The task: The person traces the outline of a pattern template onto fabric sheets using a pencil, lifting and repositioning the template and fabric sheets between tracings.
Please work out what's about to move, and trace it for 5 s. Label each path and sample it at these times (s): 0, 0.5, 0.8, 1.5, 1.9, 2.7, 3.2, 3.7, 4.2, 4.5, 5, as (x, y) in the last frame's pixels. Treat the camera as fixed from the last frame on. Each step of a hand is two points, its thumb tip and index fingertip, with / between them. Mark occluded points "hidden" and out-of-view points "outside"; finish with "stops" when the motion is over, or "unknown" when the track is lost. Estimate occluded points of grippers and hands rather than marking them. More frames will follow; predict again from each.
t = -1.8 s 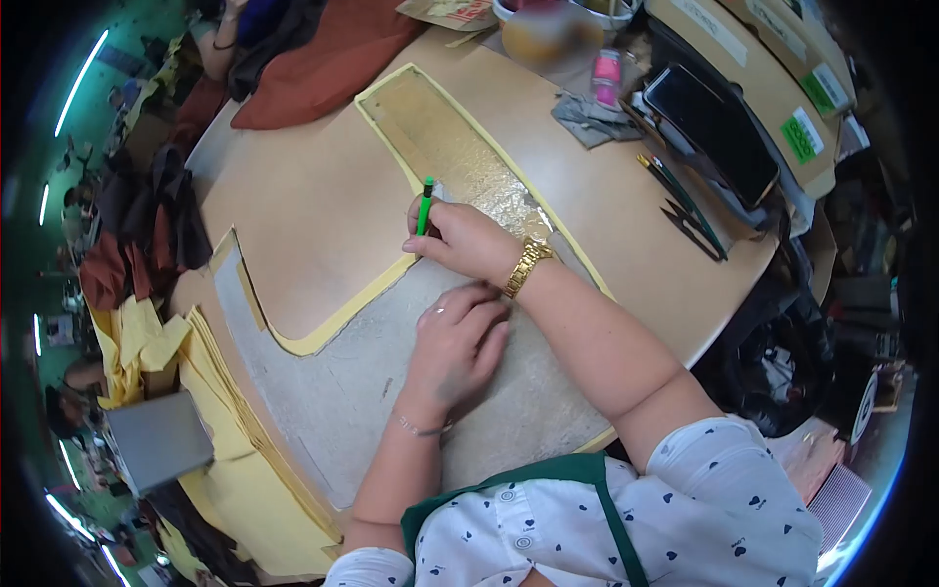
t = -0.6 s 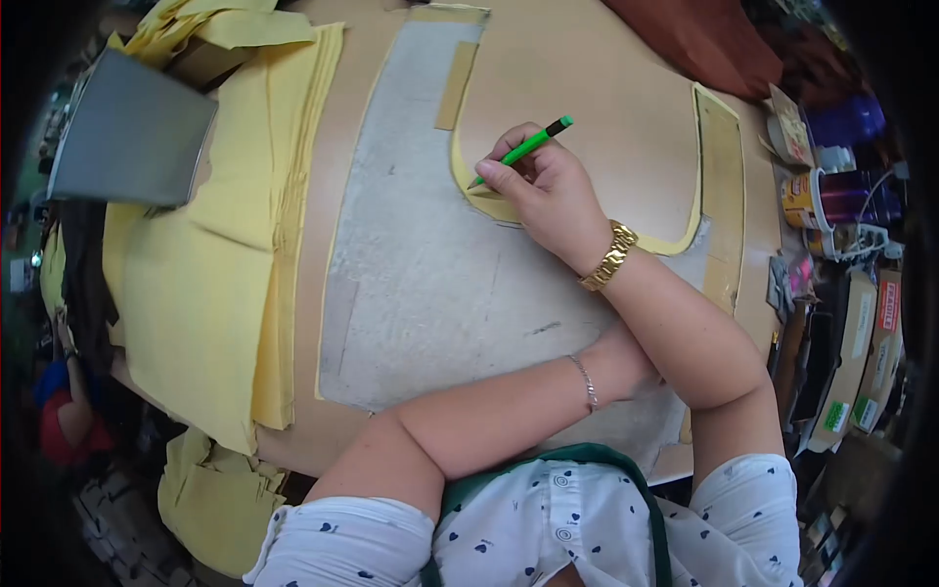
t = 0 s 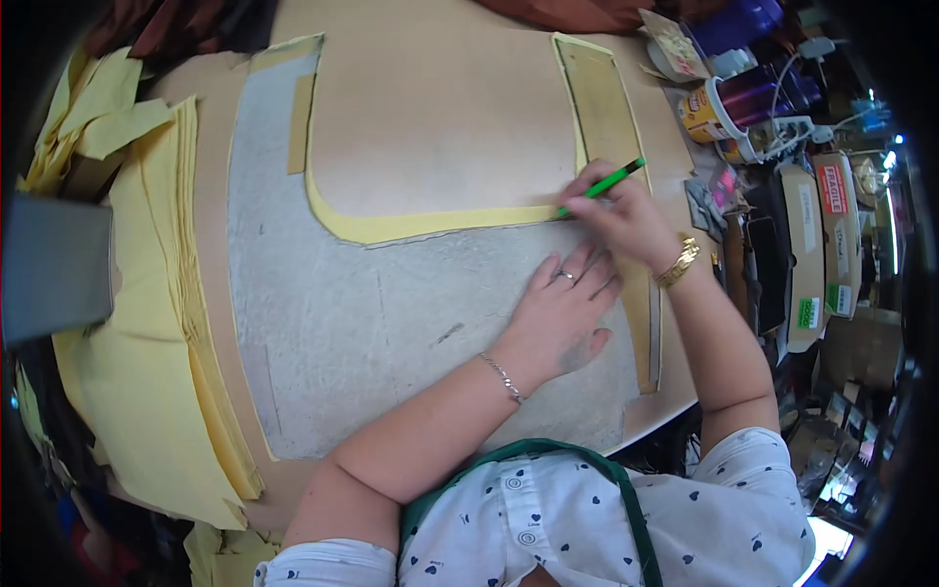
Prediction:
green pencil: (602, 186) (589, 14) (609, 27) (611, 24) (653, 63) (679, 161) (690, 207) (699, 319) (697, 439) (693, 378) (685, 362)
grey pattern template: (448, 323) (448, 323) (448, 323) (448, 323) (448, 323) (448, 323) (448, 323) (448, 323) (448, 323) (456, 302) (444, 284)
left hand: (602, 336)/(613, 282) (609, 329)/(620, 279) (611, 287)/(616, 253) (618, 139)/(603, 88) (622, 145)/(602, 89) (620, 144)/(600, 88) (650, 323)/(660, 261) (632, 352)/(654, 281) (635, 351)/(652, 288) (446, 380)/(420, 350) (261, 387)/(244, 376)
right hand: (572, 205)/(575, 197) (570, 13)/(576, 13) (592, 19)/(596, 23) (597, 23)/(607, 27) (632, 54)/(635, 55) (660, 154)/(663, 155) (674, 212)/(676, 213) (686, 322)/(688, 318) (685, 439)/(686, 434) (686, 390)/(681, 382) (663, 378)/(660, 362)

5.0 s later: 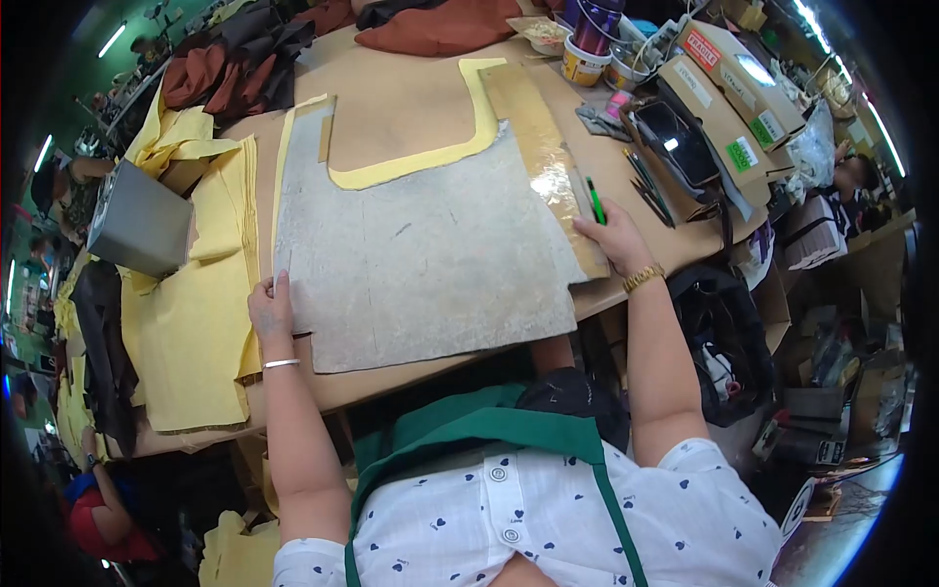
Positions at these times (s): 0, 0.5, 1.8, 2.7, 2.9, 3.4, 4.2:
green pencil: (596, 204) (625, 195) hidden (623, 170) stops
grey pattern template: (433, 249) (486, 251) (475, 210) (496, 220) (497, 229) (490, 246) (490, 240)
yellow fabric sheet: (415, 163) (427, 172) (189, 416) (243, 573) stops
yellow fabric sheet: (191, 323) (191, 323) (191, 323) (191, 323) (191, 323) (187, 348) (139, 382)
left hand: (284, 273)/(275, 281) (295, 282)/(269, 286) (98, 458)/(87, 428) outside (179, 528)/(166, 526) (242, 306)/(229, 307) (116, 454)/(108, 438)
right hand: (576, 218)/(580, 217) (615, 209)/(633, 203) (596, 179)/(622, 181) (605, 178)/(627, 176) stops

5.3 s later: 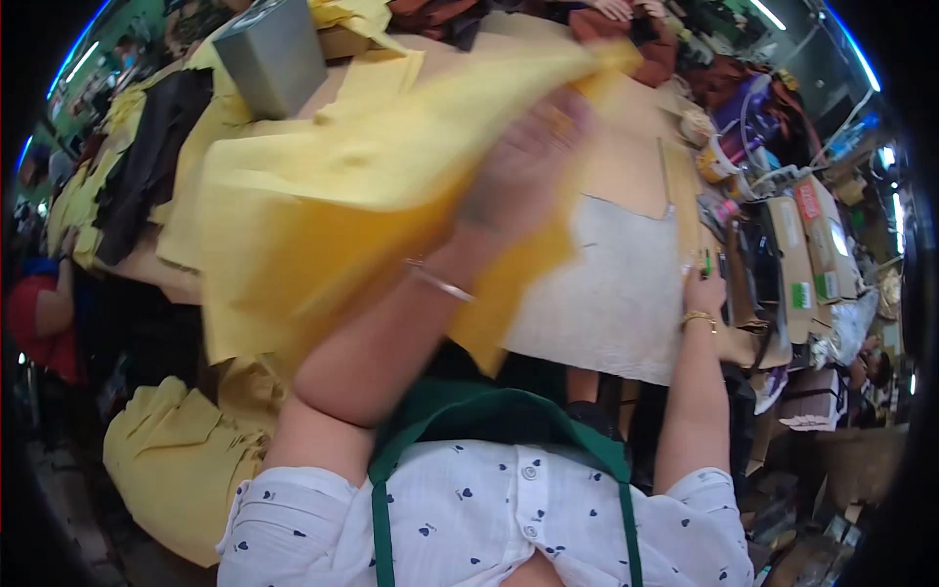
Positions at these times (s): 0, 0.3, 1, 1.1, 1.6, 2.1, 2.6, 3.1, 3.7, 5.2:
green pencil: (706, 264) (709, 264) (705, 262) (706, 263) (706, 263) (706, 263) (705, 264) (705, 264) (653, 308) (699, 292)
grey pattern template: (616, 279) (511, 141) (503, 139) (504, 140) (505, 136) (507, 131) (513, 133) (511, 139) (522, 143) (506, 136)
yellow fabric sheet: (374, 205) (525, 269) (485, 295) (485, 292) (491, 289) (490, 292) (477, 276) (469, 278) (516, 299) (514, 286)
left hand: (575, 130)/(581, 115) (608, 305)/(607, 282) (425, 184)/(395, 200) (434, 182)/(417, 197) (445, 137)/(459, 184) (462, 149)/(489, 169) (468, 85)/(481, 98) (460, 85)/(431, 69) (491, 218)/(476, 180) (403, 187)/(394, 161)
right hand: (695, 266)/(708, 271) (693, 268)/(704, 272) (694, 268)/(703, 273) (694, 269)/(703, 272) (694, 269)/(702, 272) (695, 268)/(703, 272) (695, 268)/(704, 274) (696, 269)/(704, 273) (656, 317)/(651, 299) (682, 294)/(692, 310)

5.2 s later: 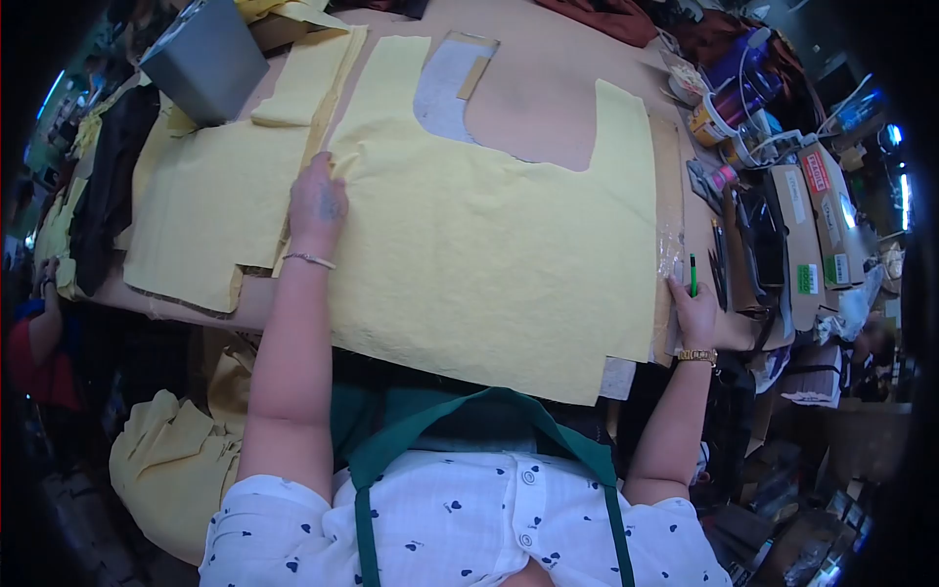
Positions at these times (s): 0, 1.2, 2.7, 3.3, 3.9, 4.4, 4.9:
green pencil: (693, 276) (798, 390) (790, 453) (795, 454) (786, 495) (783, 495) (791, 489)
grey pattern template: (448, 110) (785, 245) (768, 205) (782, 277) (810, 316) (816, 290) (788, 274)
yellow fabric sheet: (491, 264) (492, 252) (472, 256) (503, 233) (507, 224) stops
left hand: (342, 181)/(329, 154) (415, 165)/(412, 147) (382, 79)/(369, 80) (515, 360)/(552, 322) (585, 350)/(592, 315) (658, 196)/(640, 165) (595, 355)/(625, 301)
right hand: (672, 278)/(684, 296) (797, 345)/(807, 341) (796, 415)/(802, 416) (799, 410)/(805, 409) (793, 455)/(805, 452) (790, 457)/(801, 456) (779, 453)/(799, 456)

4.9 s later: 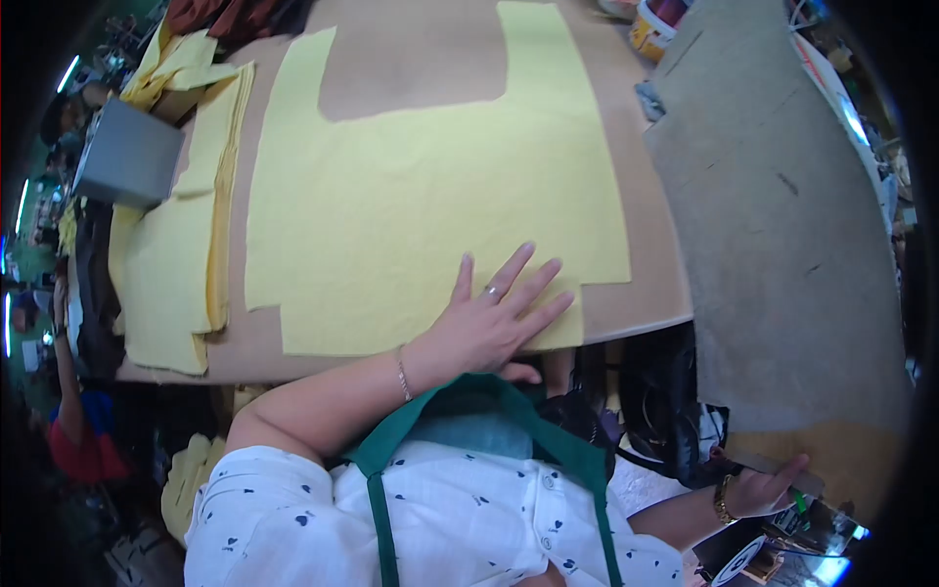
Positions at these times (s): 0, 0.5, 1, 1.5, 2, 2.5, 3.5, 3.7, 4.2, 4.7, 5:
green pencil: (800, 502) (799, 534) (767, 392) (655, 213) (599, 163) (598, 163) (609, 164) (608, 166) (602, 171) (612, 174) (613, 173)
grey pattern template: (778, 235) (783, 228) (613, 303) (384, 256) (408, 214) (403, 210) (388, 219) (387, 220) (387, 215) (389, 224) (388, 224)
yellow fabric sheet: (433, 220) (428, 209) (415, 105) stops
left hand: (531, 360)/(558, 289) (520, 359)/(525, 299) (231, 272)/(278, 181) (225, 276)/(224, 250) (261, 225)/(253, 210) (270, 222)/(252, 205) (269, 233)/(238, 212) (268, 234)/(243, 214) (271, 237)/(249, 214) (269, 252)/(248, 214) (269, 252)/(247, 214)
right hand: (789, 454)/(814, 458) (815, 497)/(819, 478) (827, 497)/(837, 476) (625, 220)/(648, 197) (582, 171)/(605, 167) (580, 165)/(606, 154) (584, 174)/(607, 152) (583, 173)/(606, 150) (577, 176)/(615, 151) (584, 180)/(620, 175) (584, 180)/(620, 179)

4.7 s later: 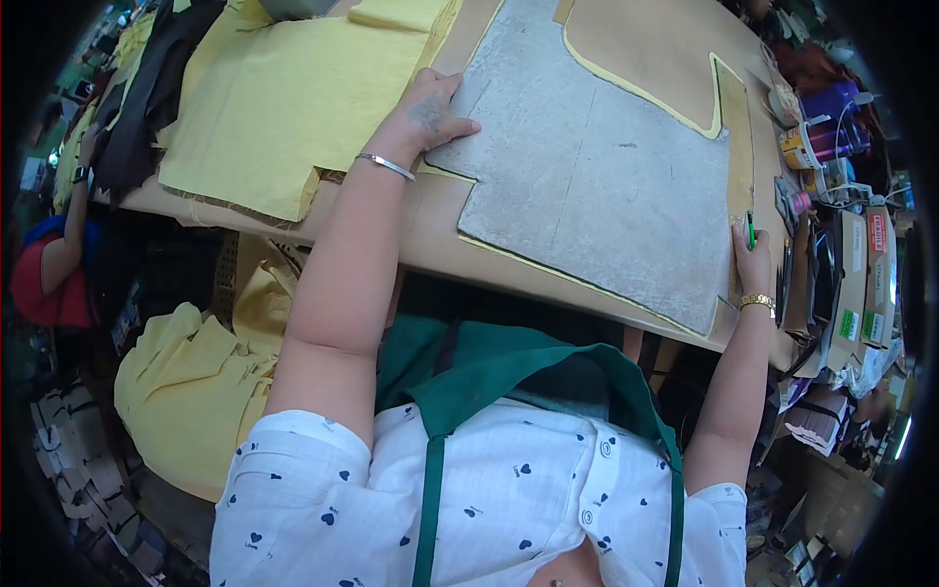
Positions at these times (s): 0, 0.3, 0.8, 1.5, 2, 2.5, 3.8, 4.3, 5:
grey pattern template: (602, 173) (601, 173) (626, 190) (625, 196) (626, 183) (625, 167) (613, 164) stops
left hand: (475, 127)/(461, 77) (473, 127)/(459, 77) (463, 126)/(456, 75) (464, 127)/(454, 76) (476, 114)/(453, 82) (484, 110)/(458, 80) (476, 120)/(459, 81) (474, 117)/(462, 86) (482, 125)/(467, 87)
right hand: (735, 226)/(751, 235) (735, 226)/(751, 238) (737, 242)/(751, 233) (737, 242)/(747, 235) (736, 245)/(748, 255) (741, 227)/(753, 238) stops

